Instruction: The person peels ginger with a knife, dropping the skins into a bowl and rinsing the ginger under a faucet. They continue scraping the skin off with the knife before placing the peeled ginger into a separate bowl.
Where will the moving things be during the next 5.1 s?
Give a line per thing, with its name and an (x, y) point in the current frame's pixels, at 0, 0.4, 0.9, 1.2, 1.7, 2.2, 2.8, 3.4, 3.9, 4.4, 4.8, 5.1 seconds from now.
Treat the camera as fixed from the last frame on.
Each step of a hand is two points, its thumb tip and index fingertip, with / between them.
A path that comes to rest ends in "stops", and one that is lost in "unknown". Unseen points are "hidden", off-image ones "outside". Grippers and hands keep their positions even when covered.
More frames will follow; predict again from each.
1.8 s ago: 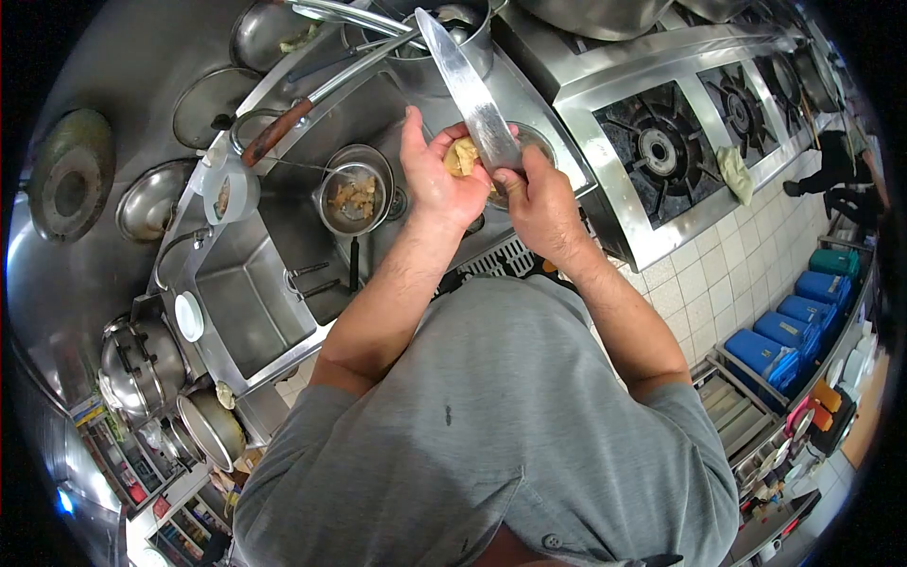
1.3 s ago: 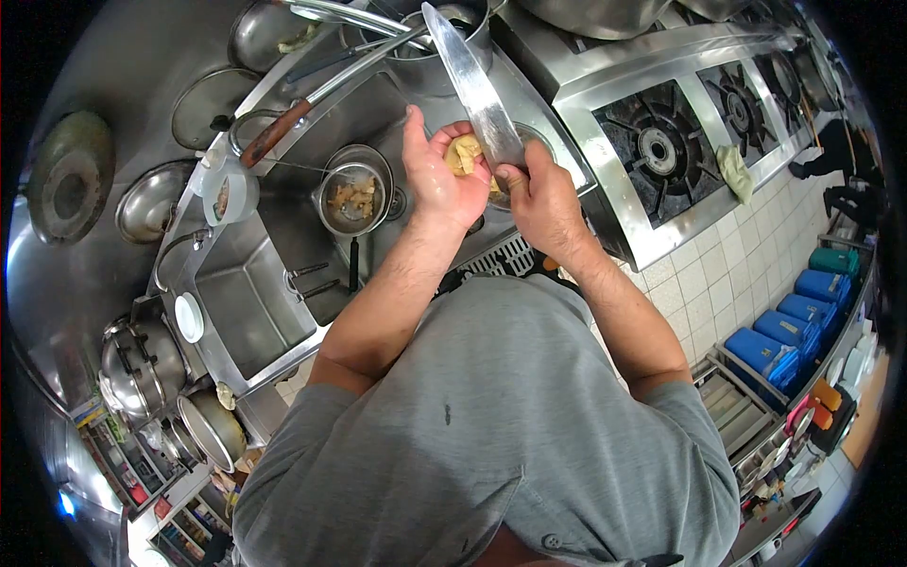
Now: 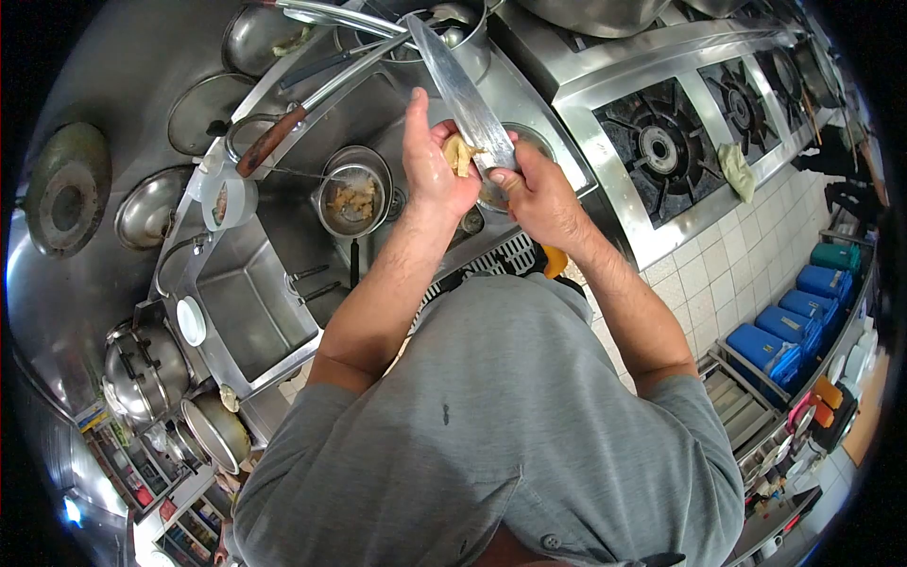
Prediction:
large knife with orange handle: (488, 139) (489, 137) (487, 141) (494, 142) (499, 140) (497, 148) (505, 177) (547, 167) (567, 167) (553, 184) (549, 188) (543, 197)
mostly peeled ginger piece: (458, 153) (462, 145) (459, 144) (466, 149) (475, 147) (473, 149) (519, 154) (420, 152) (354, 156) (285, 163) (291, 170) (335, 204)
left hand: (413, 90)/(480, 107) (430, 92)/(478, 107) (422, 90)/(478, 107) (422, 99)/(484, 111) (423, 96)/(495, 112) (428, 93)/(488, 107) (439, 103)/(510, 130) (503, 163)/(506, 139) (347, 151)/(348, 144) (279, 160)/(278, 149) (285, 156)/(285, 157) (323, 179)/(315, 180)
right hand: (493, 172)/(501, 159) (493, 165)/(507, 157) (491, 165)/(505, 157) (498, 166)/(511, 154) (502, 163)/(518, 143) (502, 172)/(518, 158) (505, 188)/(508, 192) (548, 184)/(561, 180) (566, 193)/(572, 188) (557, 219)/(553, 204) (555, 223)/(550, 207) (553, 232)/(550, 220)

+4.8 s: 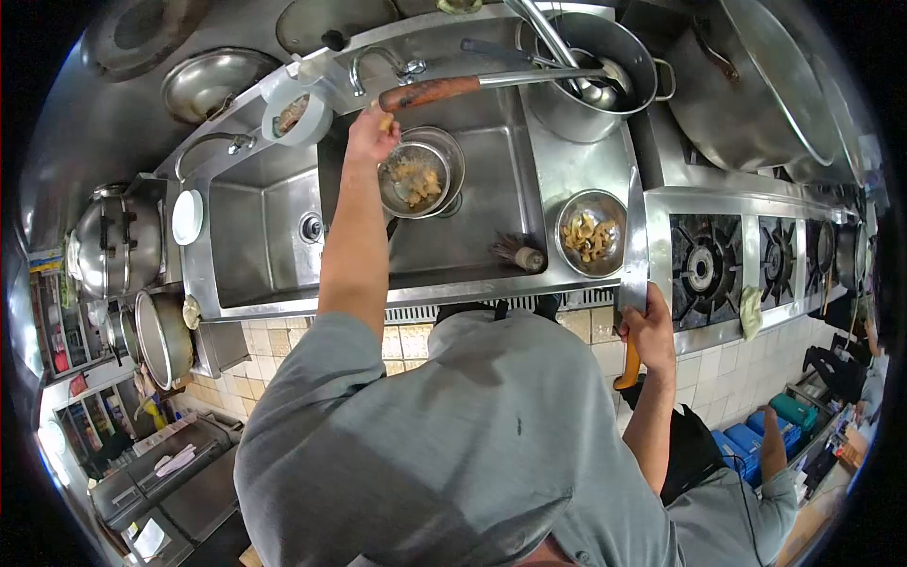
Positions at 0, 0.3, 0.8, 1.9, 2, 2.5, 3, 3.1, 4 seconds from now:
large knife with orange handle: (635, 274) (625, 278) (612, 273) (568, 258) (557, 255) (590, 258) (603, 278) (607, 273) (480, 235)
mostly peeled ginger piece: (385, 123) (401, 177) hidden hidden hidden hidden hidden hidden hidden
left hand: (388, 106)/(386, 107) (403, 147)/(392, 143) (439, 137)/(441, 145) (412, 88)/(420, 92) (418, 87)/(422, 93) (439, 141)/(435, 140) (433, 183)/(429, 176) (431, 179)/(435, 177) (405, 157)/(417, 134)
right hand: (626, 304)/(628, 289) (621, 311)/(622, 299) (604, 304)/(606, 291) (538, 410)/(565, 315) (530, 409)/(563, 319) (565, 310)/(581, 279) (591, 320)/(598, 303) (593, 315)/(594, 312) (461, 223)/(467, 225)

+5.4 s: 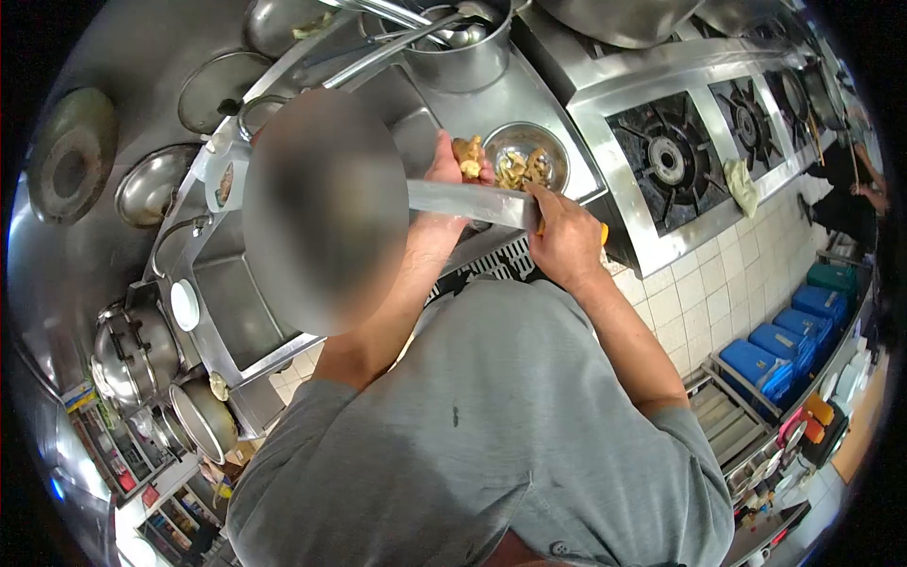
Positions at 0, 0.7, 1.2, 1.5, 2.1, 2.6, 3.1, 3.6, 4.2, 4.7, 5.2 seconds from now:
large knife with orange handle: (489, 207) (487, 196) (507, 203) (562, 198) (499, 205) (510, 202) (547, 188) (554, 190) (521, 198) (577, 193) (654, 217)
knobby brown ginger piece: (468, 156) (487, 172) (501, 184) (477, 182) (505, 171) (502, 183) (495, 189) (499, 195) (505, 203) (504, 187) (508, 201)
left hand: (442, 130)/(473, 146) (481, 147)/(505, 156) (483, 164)/(495, 166) (467, 152)/(484, 161) (484, 147)/(507, 153) (481, 154)/(502, 158) (480, 153)/(500, 165) (486, 159)/(507, 172) (497, 163)/(510, 172) (514, 179)/(516, 170) (535, 199)/(530, 162)
right hand: (537, 220)/(535, 179) (534, 215)/(538, 179) (551, 216)/(543, 187) (591, 224)/(583, 197) (545, 226)/(542, 181) (556, 222)/(553, 185) (576, 219)/(574, 185) (581, 220)/(575, 190) (561, 224)/(553, 190) (607, 215)/(606, 193) (669, 245)/(679, 227)

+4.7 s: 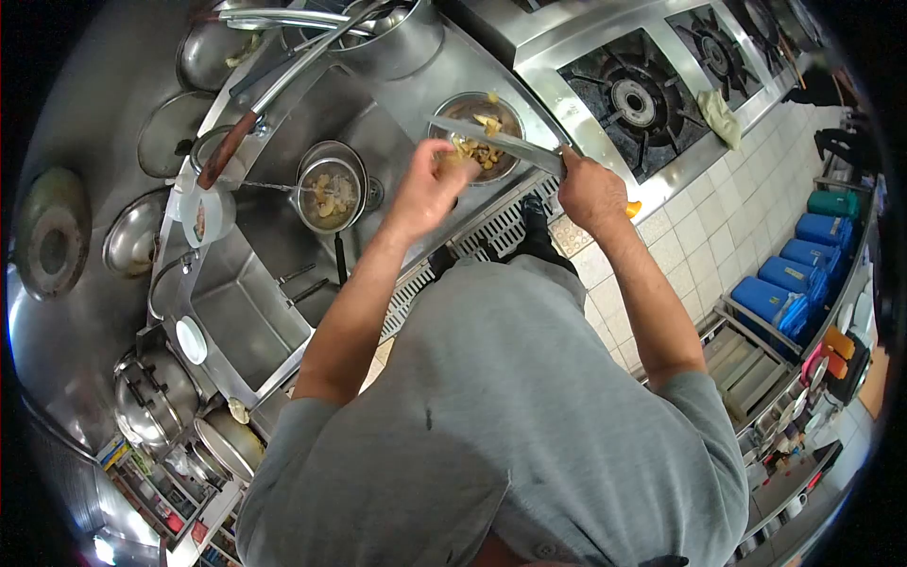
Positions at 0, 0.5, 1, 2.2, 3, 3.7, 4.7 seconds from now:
large knife with orange handle: (533, 153) (620, 163) (468, 151) (359, 216) (353, 211) (343, 214) (396, 179)
knobby brown ginger piece: (446, 164) (454, 177) (462, 189) (350, 250) (351, 247) (338, 249) (396, 187)
left hand: (453, 154)/(458, 144) (487, 169)/(478, 132) (463, 150)/(471, 170) (325, 218)/(346, 228) (329, 214)/(348, 226) (316, 218)/(338, 225) (372, 144)/(402, 137)
right hand: (569, 171)/(565, 148) (641, 191)/(650, 170) (521, 167)/(522, 144) (569, 88)/(567, 84) (529, 100)/(525, 95) (532, 109)/(518, 89) (473, 201)/(453, 150)

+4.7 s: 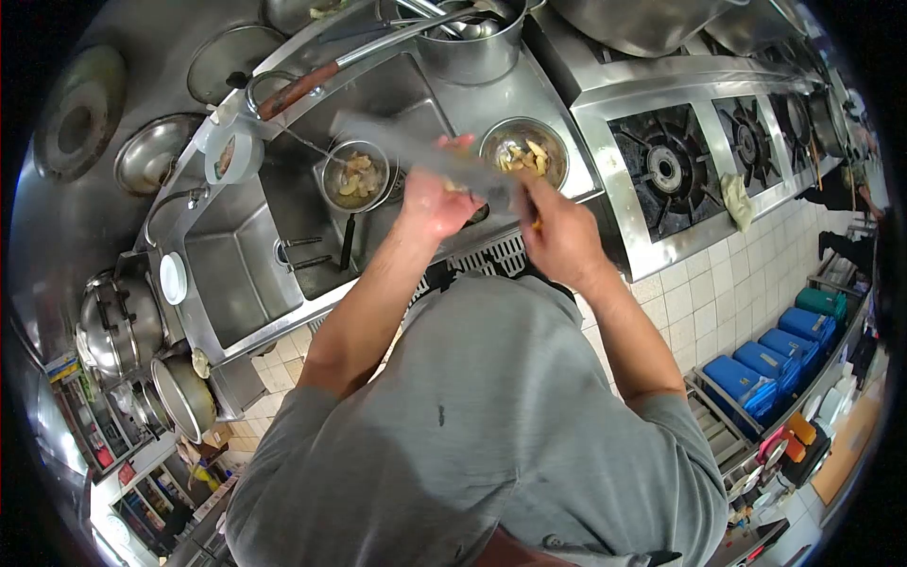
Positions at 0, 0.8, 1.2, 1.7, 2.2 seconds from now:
large knife with orange handle: (465, 173) (480, 196) (523, 182) (508, 197) (506, 193)
knobby brown ginger piece: (453, 181) (488, 163) (489, 182) (503, 167) (505, 163)
left hand: (444, 135)/(473, 137) (468, 134)/(494, 143) (471, 135)/(500, 145) (487, 137)/(514, 147) (491, 138)/(516, 147)
right hand: (527, 213)/(526, 163) (530, 213)/(528, 155) (565, 214)/(564, 168) (560, 223)/(555, 175) (550, 222)/(549, 175)

